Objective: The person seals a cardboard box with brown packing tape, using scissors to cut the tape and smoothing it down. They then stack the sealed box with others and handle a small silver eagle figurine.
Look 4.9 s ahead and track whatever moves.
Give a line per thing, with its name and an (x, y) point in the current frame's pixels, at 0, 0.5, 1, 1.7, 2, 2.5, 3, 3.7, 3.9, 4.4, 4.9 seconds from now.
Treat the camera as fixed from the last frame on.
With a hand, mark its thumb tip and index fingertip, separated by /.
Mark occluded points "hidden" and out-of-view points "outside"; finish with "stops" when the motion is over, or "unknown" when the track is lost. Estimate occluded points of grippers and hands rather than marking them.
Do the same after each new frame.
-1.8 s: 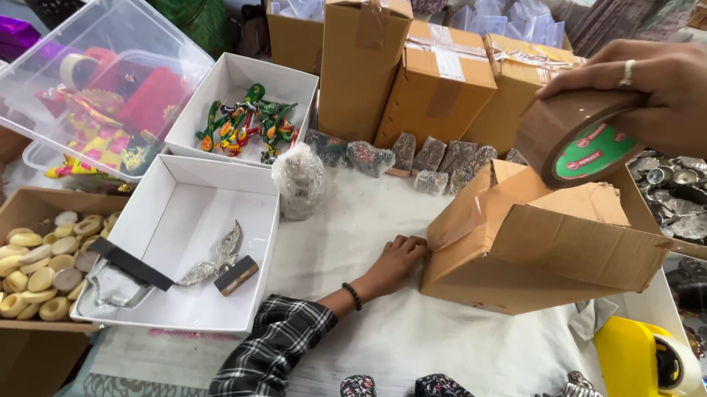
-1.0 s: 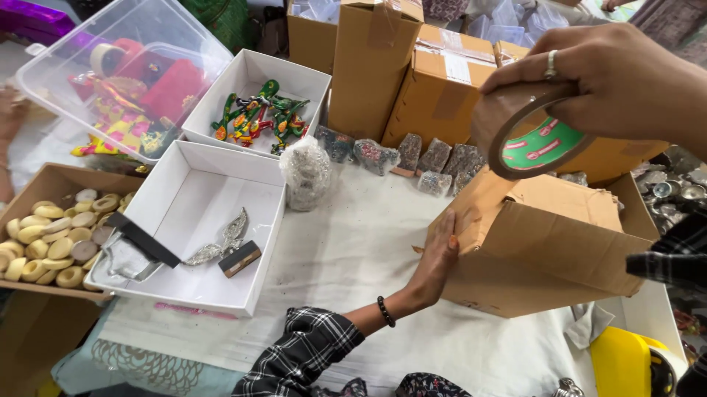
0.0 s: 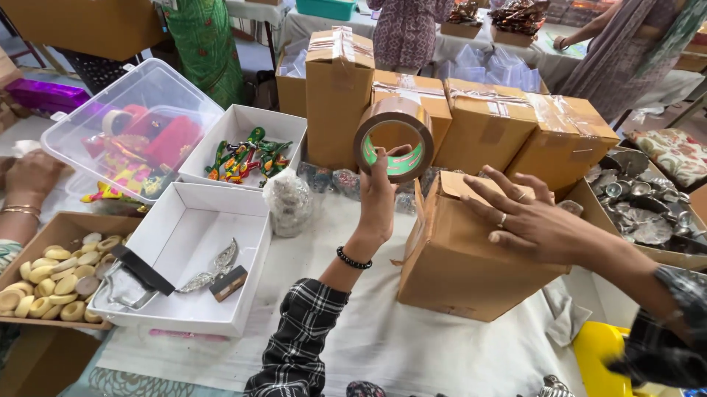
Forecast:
brown cardboard box: (477, 251) (480, 253) (495, 247) (506, 228) (484, 241) (489, 246) (461, 241) stops
brown packing tape roll: (394, 141) (468, 153) (515, 181) (563, 264) (563, 264) (563, 264) (490, 352) (451, 327) (465, 328) (465, 342) (457, 349)
blue-handled scissors: hidden hidden hidden hidden hidden (586, 291) (586, 291) (586, 291) (544, 286) (542, 330) (567, 349)
left hand: (382, 153)/(395, 146) (446, 157)/(454, 150) (492, 234)/(457, 164) (461, 229)/(450, 188) (430, 250)/(414, 221) (453, 160)/(452, 131) (507, 382)/(520, 359) (461, 357)/(458, 342) (471, 366)/(471, 345) (480, 378)/(471, 363) (476, 372)/(458, 369)
right hand: (489, 240)/(465, 197) (485, 235)/(470, 197) (526, 189)/(524, 131) (585, 275)/(569, 216) (544, 191)/(513, 211) (588, 251)/(551, 238) (555, 389)/(555, 366) (545, 339)/(539, 331) (503, 291)/(505, 283) (522, 340)/(523, 317) (557, 371)/(539, 339)

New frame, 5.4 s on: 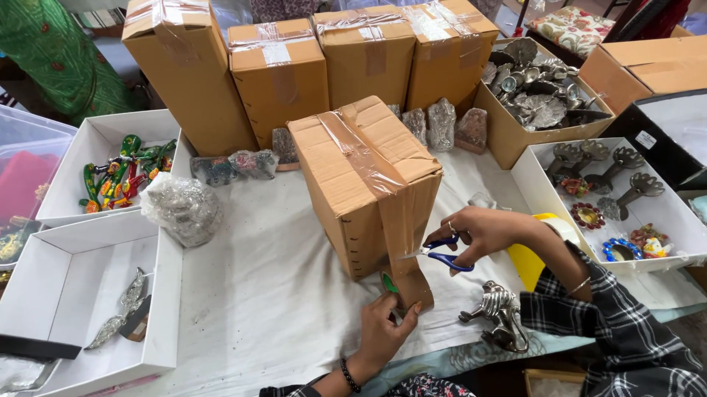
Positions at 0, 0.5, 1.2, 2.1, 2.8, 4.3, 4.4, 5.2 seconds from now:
brown packing tape roll: (408, 289) (411, 291) (430, 320) (277, 273) (293, 268) (295, 290) stops
blue-handled scissors: (435, 253) (439, 250) (453, 256) (465, 272) stops
left hand: (419, 306)/(405, 307) (426, 318)/(410, 316) (447, 360)/(422, 353) (301, 291)/(291, 284) (304, 290)/(296, 277) (384, 268)/(386, 262) (382, 267)/(384, 260) (395, 248)/(399, 192)
right hand: (455, 271)/(427, 242) (459, 258)/(434, 245) (473, 262)/(454, 248) (391, 272)/(381, 258) (378, 243)/(376, 237) (416, 268)/(404, 260) (411, 264)/(403, 257) (404, 265)/(396, 260)

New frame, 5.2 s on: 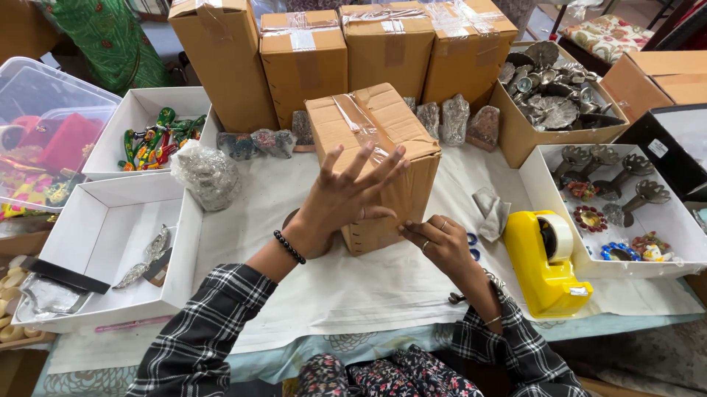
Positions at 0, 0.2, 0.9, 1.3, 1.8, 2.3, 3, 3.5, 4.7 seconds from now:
brown packing tape roll: (300, 226) (300, 226) (300, 226) (303, 225) (285, 225) (282, 258) (345, 289) (355, 318) (245, 202)
left hand: (398, 214)/(405, 159) (386, 222)/(405, 172) (368, 263)/(385, 230) (337, 254)/(332, 239) (320, 249)/(301, 240) (340, 280)/(313, 259) (369, 285)/(350, 257) (362, 313)/(360, 293) (263, 169)/(249, 183)
right hand: (406, 235)/(399, 229) (405, 233)/(397, 227) (407, 226)/(402, 218) (369, 164)/(386, 126) (374, 250)/(356, 237) (336, 242)/(339, 228) (373, 240)/(378, 231) (494, 50)/(491, 59) (458, 122)/(462, 125)

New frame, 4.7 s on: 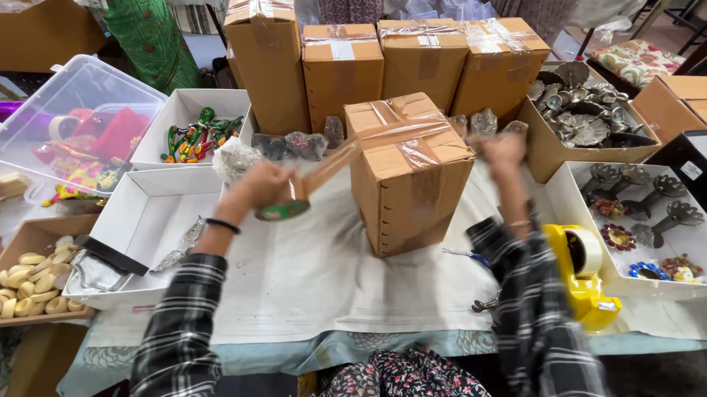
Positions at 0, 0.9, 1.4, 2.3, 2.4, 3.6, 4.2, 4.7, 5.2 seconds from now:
brown packing tape roll: (283, 200) (319, 212) (319, 214) (320, 219) (321, 223) (315, 227) (309, 227) stops
blue-handled scissors: (473, 256) (473, 256) (473, 256) (473, 256) (473, 256) (457, 277) (451, 280) (405, 289) (343, 322)
left hand: (295, 172)/(279, 184) (345, 195)/(345, 196) (345, 198)/(345, 201) (347, 199)/(346, 203) (348, 200)/(347, 204) (345, 200)/(346, 211) (344, 193)/(339, 213) (341, 191)/(337, 211) (338, 193)/(335, 213)
right hand: (482, 139)/(486, 142) (445, 88)/(418, 90) (395, 141)/(397, 116) (381, 129)/(404, 110) (399, 113)/(409, 111) (479, 274)/(476, 270) (474, 288)/(460, 265) (427, 307)/(415, 288) (375, 333)/(347, 323)

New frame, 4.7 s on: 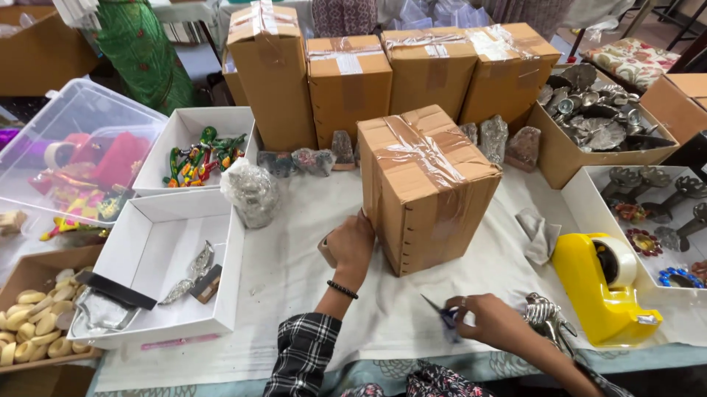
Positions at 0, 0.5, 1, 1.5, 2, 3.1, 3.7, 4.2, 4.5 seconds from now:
blue-handled scissors: (446, 316) (390, 357) (412, 346) (416, 312) (417, 304) (400, 315) (375, 261) (366, 250) (365, 242)
left hand: (362, 211)/(358, 232) (360, 214)/(357, 234) (360, 216)/(355, 236) (358, 216)/(354, 237) (356, 218)/(353, 237) (353, 216)/(351, 239) (355, 218)/(348, 239) (354, 217)/(346, 238) (351, 239)/(351, 244)
right hand: (461, 327)/(446, 308) (411, 359)/(382, 351) (428, 348)/(402, 347) (421, 331)/(413, 314) (407, 311)/(416, 292) (407, 328)/(409, 314) (366, 274)/(394, 278) (366, 262)/(378, 262) (367, 260)/(375, 262)

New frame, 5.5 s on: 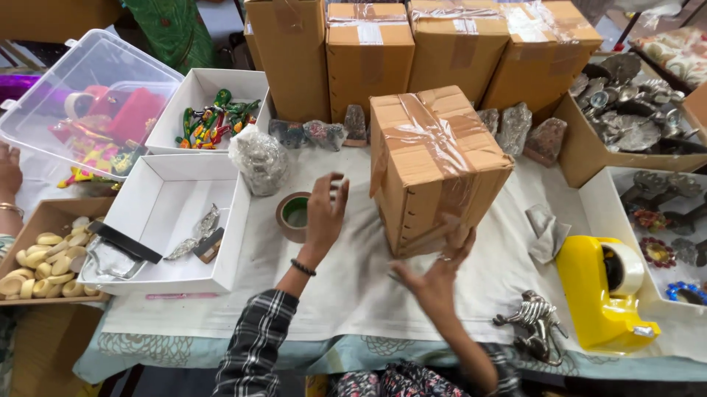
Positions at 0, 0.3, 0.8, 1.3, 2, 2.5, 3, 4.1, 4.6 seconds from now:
brown cardboard box: (437, 171) (436, 174) (453, 162) stops
blue-handled scissors: (418, 281) (433, 300) stops
left hand: (349, 186)/(339, 177) (358, 149)/(379, 150) (421, 236)/(414, 224) (448, 218)/(426, 199) (441, 225)/(438, 206) (446, 224)/(445, 218) (444, 223)/(444, 222) (443, 233)/(434, 214) (430, 229)/(430, 224)
right hand: (390, 264)/(455, 226) (381, 240)/(457, 223) (485, 226)/(497, 206) (452, 218)/(459, 214) (451, 232)/(457, 234) (473, 221)/(459, 209) (463, 223)/(460, 225) (459, 223)/(462, 221) (456, 227)/(460, 216)

